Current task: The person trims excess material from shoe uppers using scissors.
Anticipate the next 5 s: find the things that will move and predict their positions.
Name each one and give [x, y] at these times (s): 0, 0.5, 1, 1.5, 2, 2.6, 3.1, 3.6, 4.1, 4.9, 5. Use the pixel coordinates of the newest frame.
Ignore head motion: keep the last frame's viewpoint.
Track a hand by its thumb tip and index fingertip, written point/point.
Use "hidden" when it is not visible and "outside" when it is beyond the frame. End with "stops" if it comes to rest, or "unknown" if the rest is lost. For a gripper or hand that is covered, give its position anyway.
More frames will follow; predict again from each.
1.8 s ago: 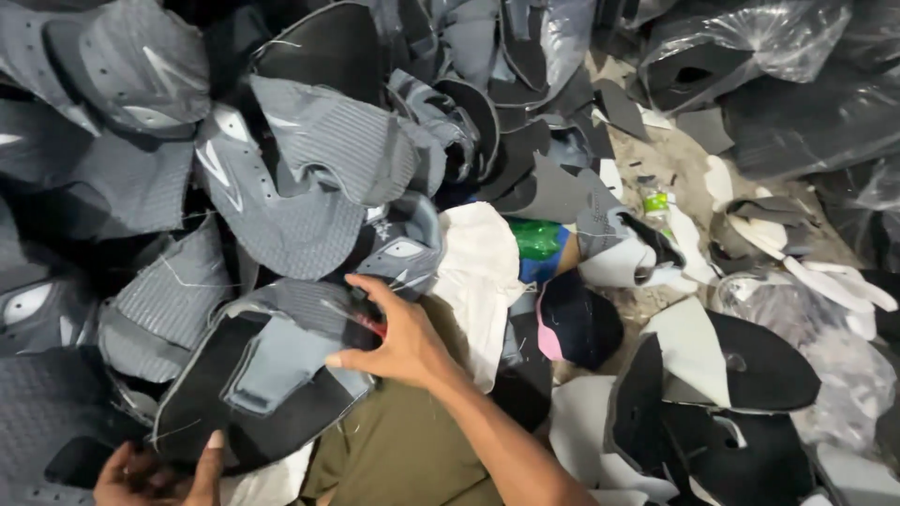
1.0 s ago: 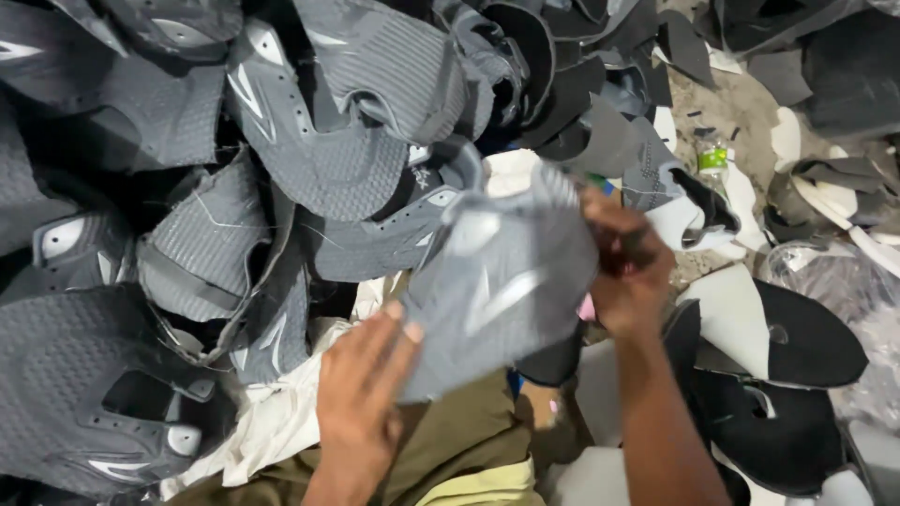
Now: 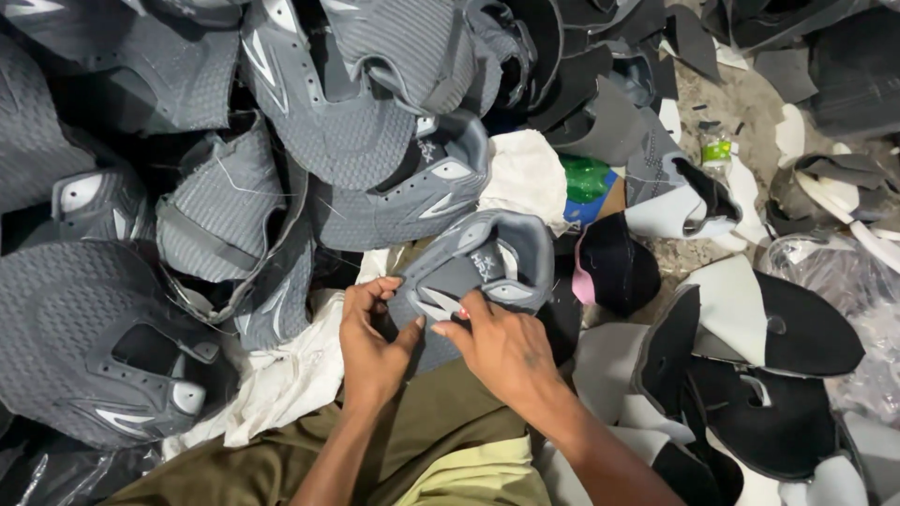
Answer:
red-handled thread snips: [447, 305] [433, 297] [479, 292] [493, 284] [573, 270] [570, 259] [572, 277] [524, 296] [570, 279] [561, 292] [561, 302]
gray knit shoe upper: [464, 288] [475, 284] [469, 298] [473, 286] [473, 291] [495, 293] [466, 299] [459, 295] [460, 296] [445, 287] [444, 286]
left hand: [422, 325]/[397, 287] [423, 327]/[404, 291] [384, 368]/[363, 351] [459, 375]/[416, 323] [269, 407]/[227, 378] [446, 392]/[429, 305] [434, 346]/[438, 358] [427, 351]/[406, 319] [404, 340]/[396, 338] [505, 307]/[501, 304] [502, 306]/[495, 305]
right hand: [439, 328]/[469, 315] [429, 314]/[459, 307] [470, 312]/[497, 299] [471, 309]/[497, 279] [541, 290]/[547, 277] [544, 286]/[545, 254] [533, 281]/[540, 260] [500, 324]/[515, 283] [530, 306]/[556, 312] [538, 304]/[531, 292] [545, 318]/[545, 297]

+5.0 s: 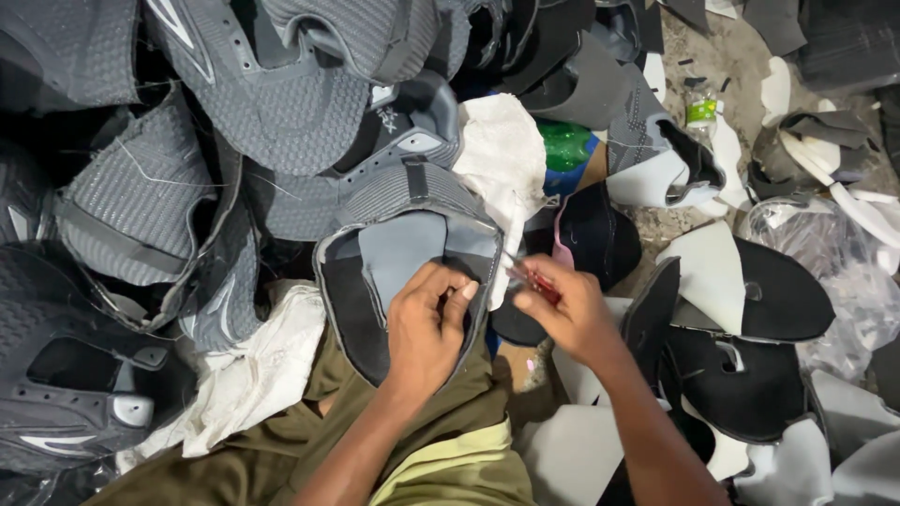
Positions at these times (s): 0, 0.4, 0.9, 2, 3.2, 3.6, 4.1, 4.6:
red-handled thread snips: [532, 278] [506, 285] [513, 287] [517, 333] [493, 329] [481, 331] [487, 315] [504, 306]
gray knit shoe upper: [408, 267] [408, 269] [411, 277] [438, 290] [401, 281] [402, 282] [400, 285] [508, 349]
left hand: [470, 287]/[463, 286] [471, 289]/[467, 291] [306, 320]/[302, 320] [393, 305]/[412, 297] [404, 353]/[382, 298] [404, 353]/[379, 299] [402, 353]/[378, 300] [402, 351]/[388, 298]
right hand: [515, 296]/[515, 274] [501, 300]/[531, 292] [499, 306]/[525, 292] [489, 342]/[484, 311] [474, 349]/[499, 342] [464, 344]/[488, 341] [487, 328]/[493, 328] [532, 313]/[540, 289]

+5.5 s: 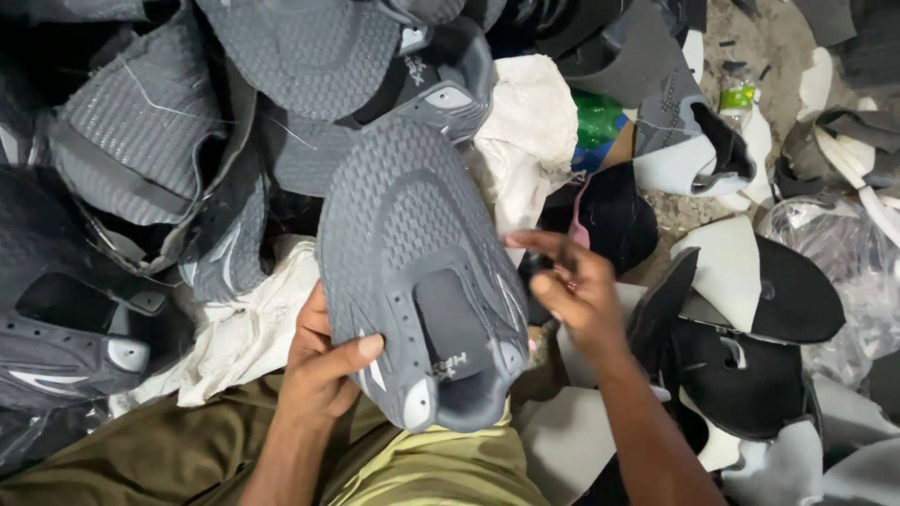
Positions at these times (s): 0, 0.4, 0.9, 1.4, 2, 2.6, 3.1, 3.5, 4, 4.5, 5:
red-handled thread snips: [562, 275] [558, 269] [557, 273] [545, 269] [502, 295] [482, 298] [486, 295] [553, 326] [506, 284] [492, 284] [498, 271]
gray knit shoe upper: [419, 274] [428, 255] [422, 250] [411, 252] [400, 226] [406, 228] [407, 223] [401, 223] [403, 222] [403, 224] [411, 224]
left hand: [376, 343]/[368, 264] [359, 321]/[336, 294] [433, 327]/[422, 336] [425, 336]/[414, 328] [440, 326]/[417, 288] [450, 329]/[431, 298] [453, 328]/[433, 294] [450, 321]/[428, 290] [454, 322]/[432, 302] [456, 323]/[433, 303] [465, 328]/[450, 303]
right hand: [533, 281]/[524, 244] [520, 287]/[537, 276] [516, 289]/[529, 276] [504, 283]/[506, 261] [487, 321]/[495, 300] [466, 317]/[497, 308] [468, 306]/[487, 299] [539, 333]/[546, 333] [490, 301]/[518, 305] [472, 300]/[504, 303] [492, 293]/[522, 280]

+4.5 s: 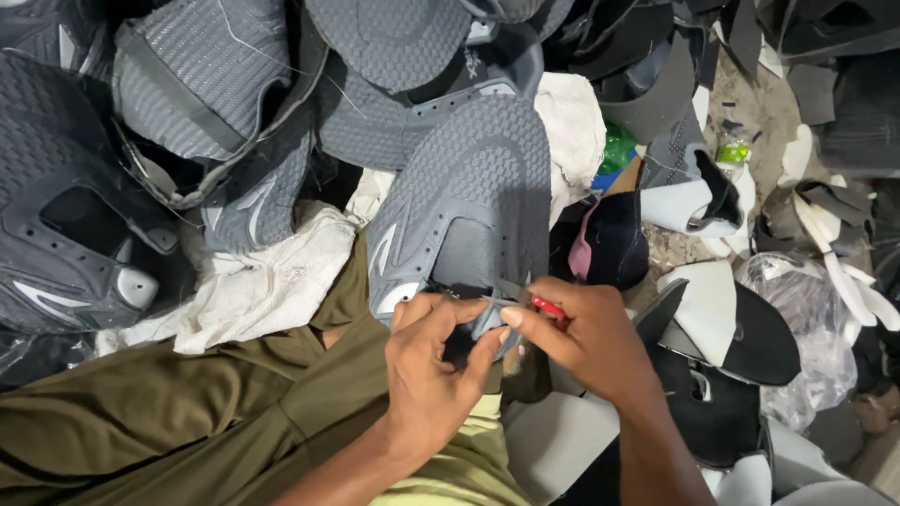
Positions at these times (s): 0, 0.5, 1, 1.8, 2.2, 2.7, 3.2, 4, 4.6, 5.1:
red-handled thread snips: [532, 301] [540, 288] [544, 287] [539, 289] [630, 231] [603, 248] [534, 210] [483, 242] [414, 191] [365, 203]
gray knit shoe upper: [464, 228] [472, 230] [481, 233] [486, 234] [489, 238] [488, 287] [422, 271] [364, 279] [294, 284] [204, 355]
left hand: [497, 331]/[479, 308] [506, 337]/[498, 310] [505, 339]/[513, 313] [516, 344]/[516, 321] [518, 354]/[512, 327] [399, 313]/[371, 243] [376, 327]/[389, 290] [330, 292]/[321, 249] [252, 335]/[264, 291] [215, 378]/[209, 324]
right hand: [512, 313]/[538, 321] [534, 309]/[559, 301] [531, 313]/[566, 291] [539, 299]/[564, 288] [578, 246]/[603, 217] [576, 296]/[555, 250] [501, 236]/[492, 206] [450, 282]/[440, 243] [377, 200]/[370, 193] [338, 216]/[342, 211]

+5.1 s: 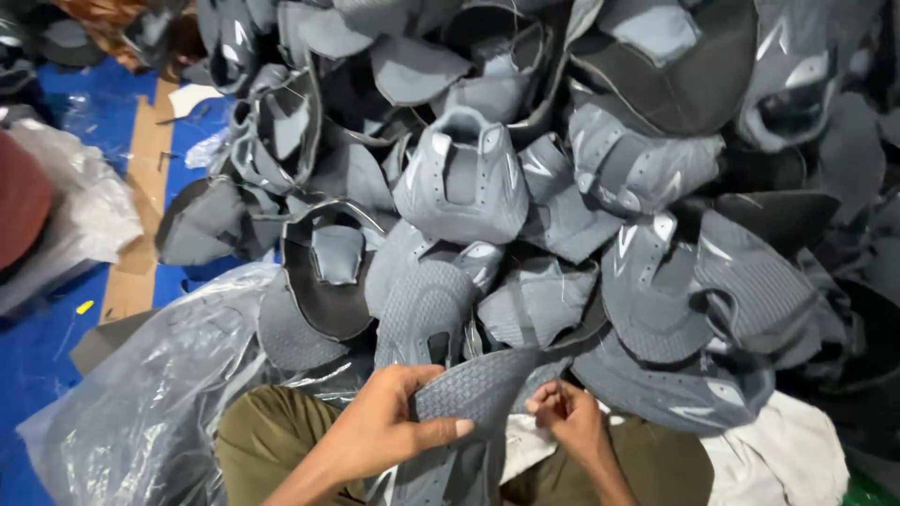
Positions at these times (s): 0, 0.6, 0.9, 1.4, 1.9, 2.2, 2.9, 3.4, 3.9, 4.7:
red-handled thread snips: [557, 405] [552, 393] [567, 396] [555, 379] [437, 298] [342, 231] [438, 329] [585, 334] [552, 366] [529, 364]
gray knit shoe upper: [464, 422] [487, 425] hidden hidden hidden hidden hidden hidden hidden hidden
gray knit shoe upper: [333, 267] [333, 267] [333, 267] [333, 267] [333, 267] [321, 267] [363, 272] [495, 318] [471, 324] [459, 322]
left hand: [467, 433]/[469, 410] [469, 441]/[468, 427] [170, 201]/[177, 212] [318, 256]/[300, 243] [251, 235]/[243, 238] [294, 248]/[279, 250] [326, 250]/[328, 245] [369, 294]/[371, 294] [330, 374]/[325, 357] [442, 369]/[431, 355]

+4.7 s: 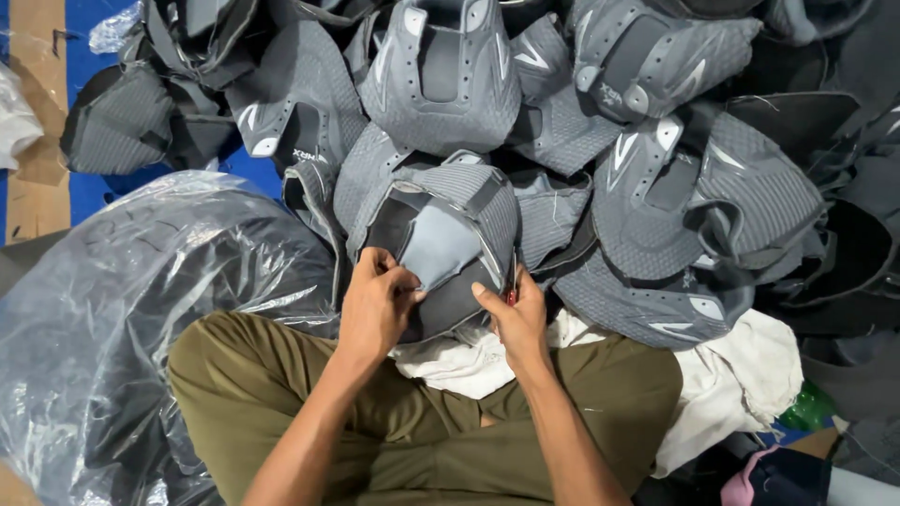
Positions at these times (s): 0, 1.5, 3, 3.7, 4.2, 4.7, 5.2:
red-handled thread snips: [512, 288] [458, 291] [426, 294] [412, 283] [418, 292] [494, 287] [489, 426]
gray knit shoe upper: [439, 246] [433, 252] [432, 257] [431, 251] [431, 258] [424, 278] [380, 368]
left hand: [421, 295]/[410, 281] [407, 293]/[400, 290] [390, 284]/[389, 289] [389, 284]/[392, 266] [384, 285]/[386, 276] [366, 284]/[349, 266] [309, 320]/[343, 290]
right hand: [475, 287]/[489, 274] [442, 299]/[459, 293] [432, 306]/[447, 301] [420, 298]/[438, 292] [431, 309]/[444, 297] [480, 291]/[495, 282] [469, 387]/[459, 382]

